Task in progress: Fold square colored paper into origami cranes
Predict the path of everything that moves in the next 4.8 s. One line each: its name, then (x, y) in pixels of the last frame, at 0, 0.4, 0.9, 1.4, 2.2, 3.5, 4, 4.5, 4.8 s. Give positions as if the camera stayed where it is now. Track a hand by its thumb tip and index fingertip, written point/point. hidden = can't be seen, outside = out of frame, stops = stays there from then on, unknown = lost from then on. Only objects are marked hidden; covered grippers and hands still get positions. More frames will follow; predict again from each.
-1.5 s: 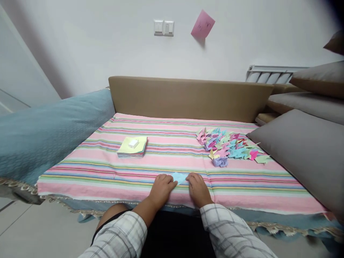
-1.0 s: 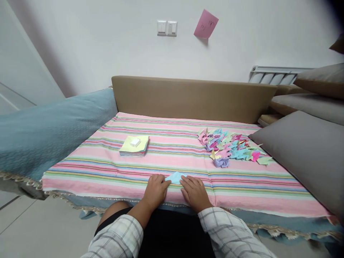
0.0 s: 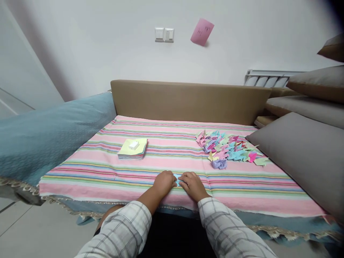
light blue origami paper: (177, 178) (180, 180) (172, 170) (172, 179) (178, 177) (179, 176) (174, 177) (174, 179) (179, 177)
left hand: (175, 184)/(174, 185) (174, 178)/(174, 180) (175, 175)/(172, 175) (176, 179)/(171, 179) (174, 179)/(178, 175) (177, 182)/(179, 181) (173, 191)/(177, 182) (169, 193)/(171, 182) (175, 187)/(179, 180)
right hand: (180, 181)/(178, 179) (184, 180)/(184, 175) (174, 180)/(173, 175) (177, 176)/(177, 179) (181, 176)/(182, 174) (189, 175)/(185, 172) (177, 195)/(173, 178) (182, 190)/(179, 176) (183, 187)/(181, 174)

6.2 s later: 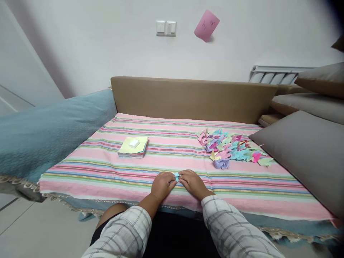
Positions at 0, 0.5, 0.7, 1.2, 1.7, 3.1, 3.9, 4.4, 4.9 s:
left hand: (176, 181)/(177, 181) (177, 181)/(176, 182) (176, 180)/(175, 182) (174, 179)/(173, 183) (172, 179)/(176, 177) (175, 172)/(173, 169) (172, 174)/(175, 175) (172, 178)/(172, 181) (169, 182)/(171, 182)
right hand: (180, 180)/(178, 181) (180, 179)/(179, 181) (180, 180)/(179, 182) (180, 177)/(180, 180) (180, 177)/(178, 177) (175, 171)/(175, 174) (184, 177)/(180, 176) (177, 178)/(176, 179) (179, 180)/(175, 180)

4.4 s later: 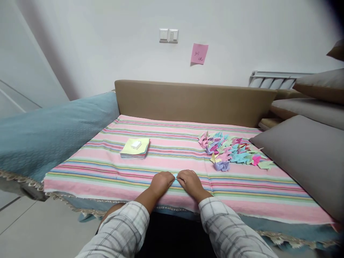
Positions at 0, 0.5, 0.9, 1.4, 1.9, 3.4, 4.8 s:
left hand: (173, 179)/(173, 182) (171, 183)/(172, 183) (165, 182)/(167, 181) (169, 180)/(167, 182) (162, 181)/(162, 183) (166, 177)/(165, 180) (163, 180)/(167, 180)

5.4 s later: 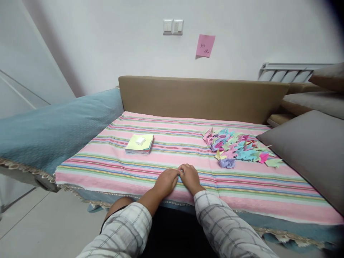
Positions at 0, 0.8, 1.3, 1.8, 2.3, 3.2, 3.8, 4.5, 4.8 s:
left hand: (176, 178)/(180, 176) (176, 175)/(179, 177) (175, 177)/(179, 178) (176, 178)/(180, 180) (179, 176)/(180, 176) (180, 178)/(181, 178) (174, 183)/(182, 178) (175, 185)/(179, 178) (167, 184)/(169, 178)
right hand: (179, 170)/(179, 172) (182, 178)/(180, 178) (182, 174)/(182, 179) (184, 175)/(182, 173) (183, 174)/(181, 176) (184, 177)/(181, 177) (184, 183)/(179, 174) (179, 185)/(182, 170) (180, 185)/(182, 170)

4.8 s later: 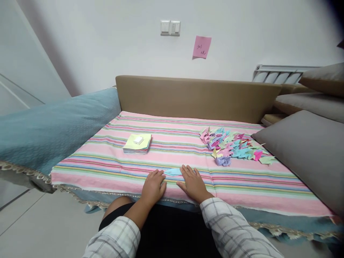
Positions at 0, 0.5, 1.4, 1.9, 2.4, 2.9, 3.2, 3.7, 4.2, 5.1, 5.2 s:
left hand: (165, 181)/(167, 176) (177, 184)/(181, 176) (172, 177)/(177, 172) (175, 172)/(176, 172) (175, 171)/(175, 172) (175, 167)/(173, 171) (174, 168)/(173, 168) (174, 168)/(175, 166) (173, 168)/(173, 164) (174, 166)/(170, 165) (175, 167)/(170, 167)
right hand: (177, 182)/(179, 168) (182, 178)/(179, 171) (182, 174)/(177, 172) (183, 175)/(177, 172) (179, 169)/(178, 172) (178, 167)/(180, 171) stops

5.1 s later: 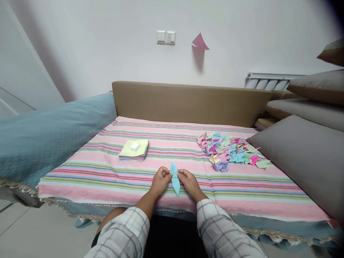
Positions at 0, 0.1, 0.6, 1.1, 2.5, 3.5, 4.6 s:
left hand: (173, 174)/(168, 173) (173, 175)/(168, 175) (173, 175)/(173, 174) (172, 174)/(167, 173) (174, 178)/(171, 179) (175, 174)/(173, 177) (175, 178)/(172, 176)

